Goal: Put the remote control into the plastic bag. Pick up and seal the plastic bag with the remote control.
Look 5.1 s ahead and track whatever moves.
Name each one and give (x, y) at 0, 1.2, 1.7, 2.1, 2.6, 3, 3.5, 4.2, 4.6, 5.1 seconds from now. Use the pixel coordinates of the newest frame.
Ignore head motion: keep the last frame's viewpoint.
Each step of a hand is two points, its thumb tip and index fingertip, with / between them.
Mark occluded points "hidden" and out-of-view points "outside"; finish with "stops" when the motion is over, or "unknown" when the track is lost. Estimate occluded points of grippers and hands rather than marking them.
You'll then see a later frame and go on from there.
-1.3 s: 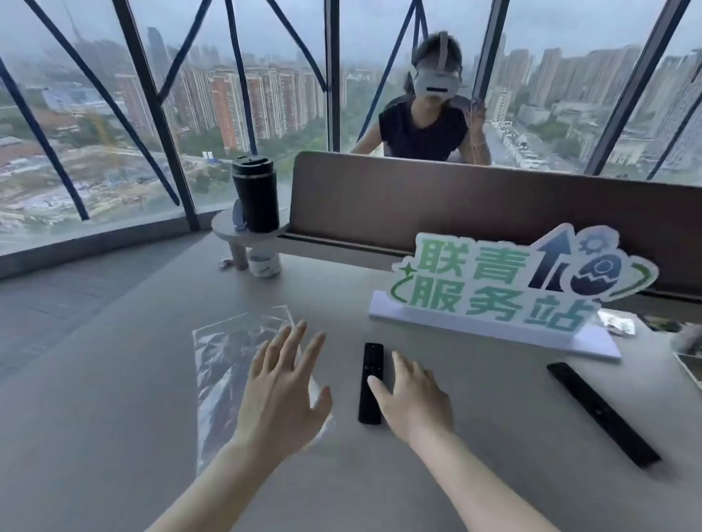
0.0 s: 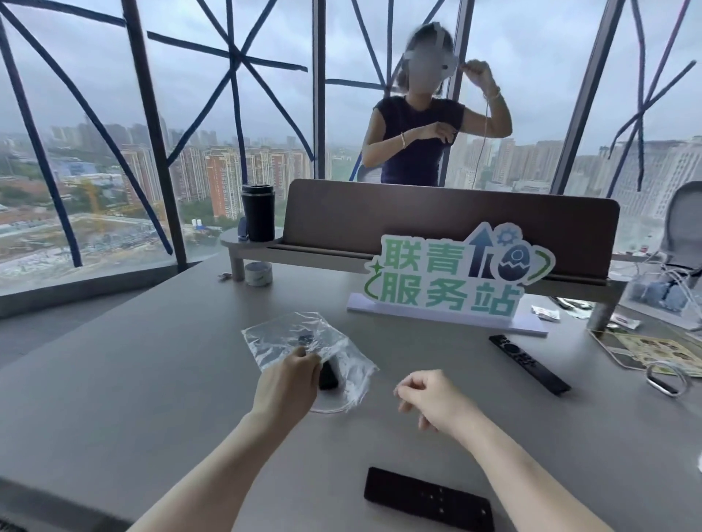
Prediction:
clear plastic zip bag: (310, 356) (308, 369) (309, 363) (334, 359) (352, 368) (342, 377) (393, 354) (462, 392) (483, 399) (488, 395)
black remote control: (322, 369) hidden hidden hidden hidden hidden hidden (459, 456) (471, 453) (475, 456)
black remote control: (428, 499) (428, 499) (428, 499) (428, 499) hidden hidden hidden (470, 455) (493, 458) (488, 457)
long black remote control: (529, 364) (529, 364) (531, 364) (507, 355) (404, 397) (396, 399) (395, 375) (415, 426) (429, 429) (431, 430)
left hand: (315, 364)/(313, 375) (347, 371)/(355, 374) (360, 368)/(367, 367) (405, 338)/(406, 340) (415, 350)/(421, 352) (395, 386)/(402, 374) (346, 330)/(352, 321) (382, 290)/(383, 290) (428, 284)/(428, 284) (439, 292)/(440, 289)
right hand: (401, 390)/(396, 401) (453, 389)/(441, 394) (541, 379)/(553, 379) (530, 366)/(541, 383) (432, 394)/(424, 397) (412, 392)/(409, 383) (454, 328)/(454, 330) (536, 284)/(557, 298) (481, 271)/(478, 262) (448, 282)/(451, 290)

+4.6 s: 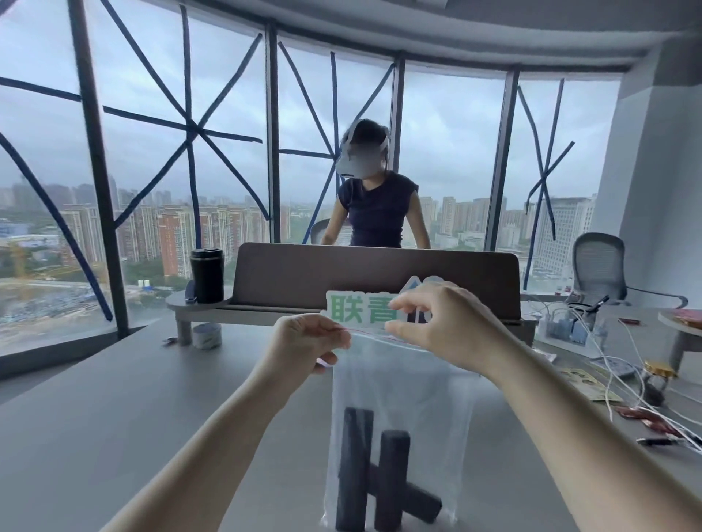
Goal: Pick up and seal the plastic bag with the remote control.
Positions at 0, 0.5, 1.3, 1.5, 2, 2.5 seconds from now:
clear plastic zip bag: (397, 433) (401, 429) (366, 417) (350, 409) (324, 402) (258, 344)
black remote control: (408, 496) (410, 498) (375, 486) (359, 479) (334, 468) (266, 388)
black remote control: (392, 480) (391, 482) (356, 469) (342, 462) (318, 452) (262, 380)
long black remote control: (354, 469) (355, 469) (320, 454) (305, 446) (279, 433) (223, 357)
left hand: (348, 335)/(347, 336) (357, 341)/(356, 339) (307, 328)/(309, 331) (292, 325)/(295, 326) (261, 319)/(264, 316) (211, 284)/(213, 279)
right hand: (385, 322)/(386, 314) (364, 333)/(367, 339) (393, 329)/(400, 341) (402, 330)/(408, 339) (386, 320)/(405, 333) (304, 273)/(307, 285)

